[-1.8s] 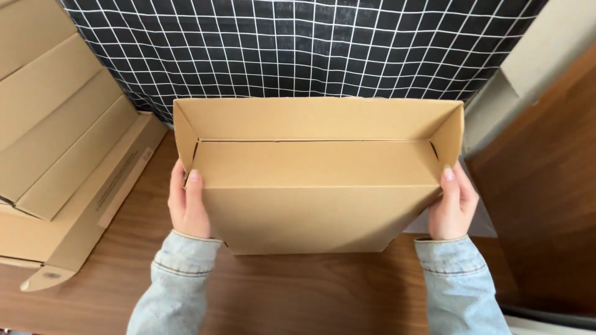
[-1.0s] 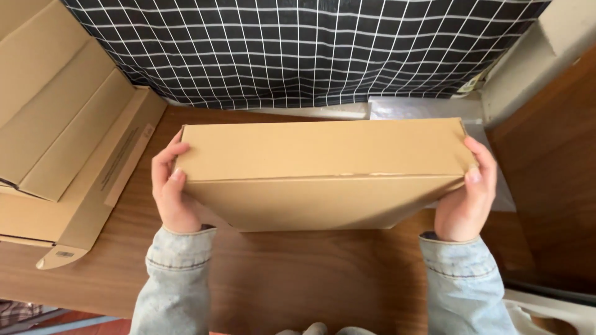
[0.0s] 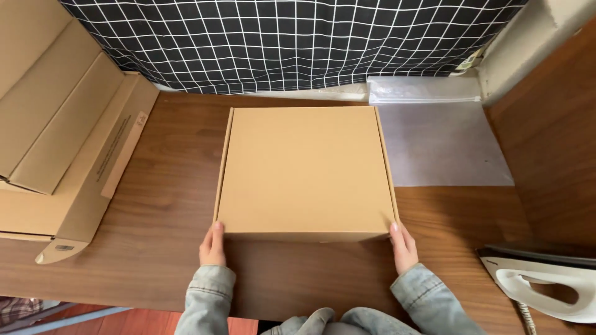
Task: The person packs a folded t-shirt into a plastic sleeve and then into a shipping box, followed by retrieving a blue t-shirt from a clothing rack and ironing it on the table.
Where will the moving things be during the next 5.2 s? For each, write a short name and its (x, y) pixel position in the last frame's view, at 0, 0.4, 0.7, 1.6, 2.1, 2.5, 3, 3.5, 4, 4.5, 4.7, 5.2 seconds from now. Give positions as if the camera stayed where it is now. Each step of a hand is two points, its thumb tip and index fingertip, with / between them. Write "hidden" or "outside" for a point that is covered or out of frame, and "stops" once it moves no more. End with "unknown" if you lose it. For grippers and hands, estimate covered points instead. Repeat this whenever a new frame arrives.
brown cardboard shipping box: (305, 173) (304, 175) (300, 195) (348, 329) outside outside outside outside outside outside outside hidden
left hand: (219, 224)/(222, 223) (224, 215)/(221, 213) (220, 234)/(221, 227) (208, 313)/(221, 286) outside outside outside outside (405, 285)/(412, 286) (238, 235)/(246, 231) (232, 238)/(238, 236) (228, 238)/(233, 235)
right hand: (394, 225)/(390, 217) (389, 217)/(391, 212) (393, 239)/(393, 233) outside outside outside outside outside outside (454, 318)/(451, 313) (422, 297)/(424, 288) (405, 266)/(406, 257)

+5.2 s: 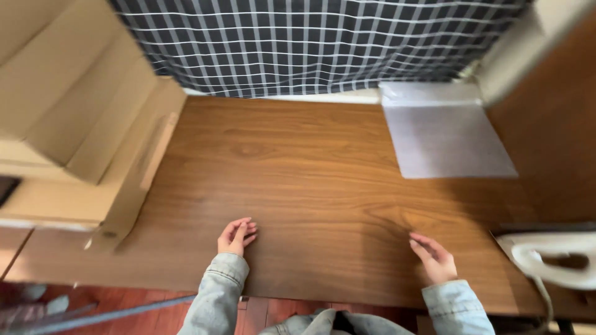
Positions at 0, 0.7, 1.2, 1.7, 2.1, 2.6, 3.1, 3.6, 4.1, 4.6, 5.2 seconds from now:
left hand: (244, 223)/(248, 220) outside outside unknown
right hand: (412, 243)/(411, 235) (290, 244)/(281, 245) outside unknown

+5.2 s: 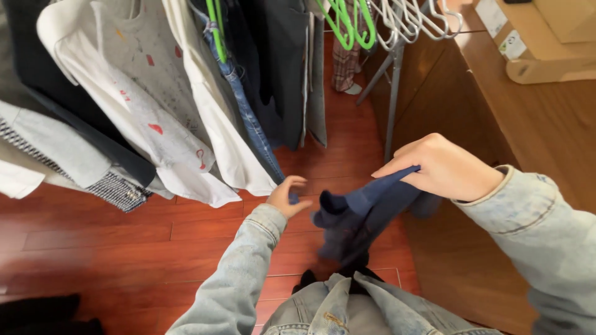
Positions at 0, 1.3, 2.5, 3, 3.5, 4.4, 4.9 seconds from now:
blue t-shirt with red and black logo: (368, 216) (502, 226) (507, 222) (594, 236) (573, 261) (544, 268) (521, 258)
left hand: (314, 205)/(308, 183) (404, 177)/(401, 174) (506, 50)/(530, 50) outside outside outside (559, 108)/(552, 103)
right hand: (397, 173)/(375, 178) outside outside unknown

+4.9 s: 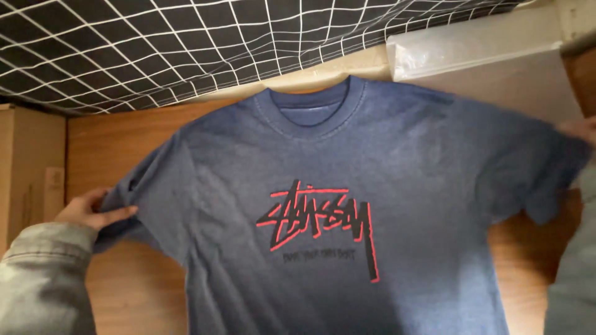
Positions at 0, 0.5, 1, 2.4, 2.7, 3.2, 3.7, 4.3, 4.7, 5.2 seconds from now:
blue t-shirt with red and black logo: (321, 233) (329, 217) (326, 219) (321, 215) (320, 215) (320, 216) (321, 224) (317, 235) (320, 257) (320, 255)
left hand: (135, 211)/(126, 201) (70, 193)/(60, 201) (118, 207)/(99, 214) (125, 189)/(103, 174) (132, 178)/(102, 167) (144, 205)/(113, 188) (254, 158)/(232, 129) (280, 261)/(246, 231) outside outside
right hand: (558, 143)/(554, 138) (347, 185)/(342, 158) (288, 167)/(288, 144) (288, 168)/(288, 144) (287, 168)/(286, 144) (288, 170)/(288, 146) (338, 157)/(338, 124) (357, 231)/(366, 201) (493, 312)/(520, 303) (497, 308)/(508, 322)

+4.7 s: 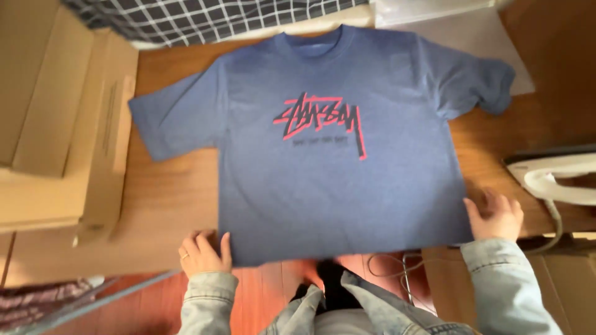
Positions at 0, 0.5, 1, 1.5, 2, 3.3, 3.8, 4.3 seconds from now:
blue t-shirt with red and black logo: (326, 144) (326, 149) (328, 153) (317, 154) (319, 148) (318, 142) (305, 153) (322, 136)
left hand: (228, 234)/(209, 232) (215, 252)/(210, 262) (255, 224)/(238, 210) (387, 165)/(382, 141) (385, 161)/(382, 139) (385, 163)/(382, 141) (448, 139)/(441, 124) (448, 124)/(442, 118)
right hand: (464, 200)/(485, 191) (471, 207)/(481, 221) (445, 184)/(470, 168) (478, 97)/(498, 105) (512, 98)/(541, 86) (498, 105)/(515, 97) (498, 123)/(511, 135) (518, 112)/(547, 98)

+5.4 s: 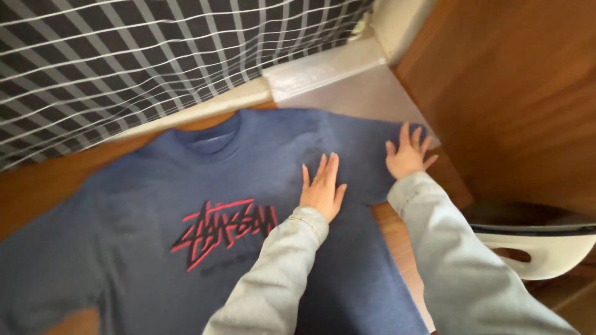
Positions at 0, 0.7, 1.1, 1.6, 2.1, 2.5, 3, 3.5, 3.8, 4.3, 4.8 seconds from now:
white corded clothes iron: (533, 244) (533, 244) (533, 244) (514, 247) (446, 286) outside outside (83, 234) (81, 231) outside outside
left hand: (345, 186)/(337, 157) outside outside outside outside/(93, 332) (28, 300)/outside (59, 296)/(33, 269) (82, 251)/(79, 240) (108, 217)/(131, 205) outside/(22, 285) outside/(30, 307)
right hand: (388, 144)/(405, 126) (384, 307)/(392, 281) (400, 301)/(408, 283) (490, 267)/(504, 255) (454, 260)/(428, 240) (15, 329)/(32, 330) outside/(4, 274) (86, 198)/(119, 190) (148, 227)/(164, 216) (168, 221)/(177, 213) (57, 312)/(80, 283)

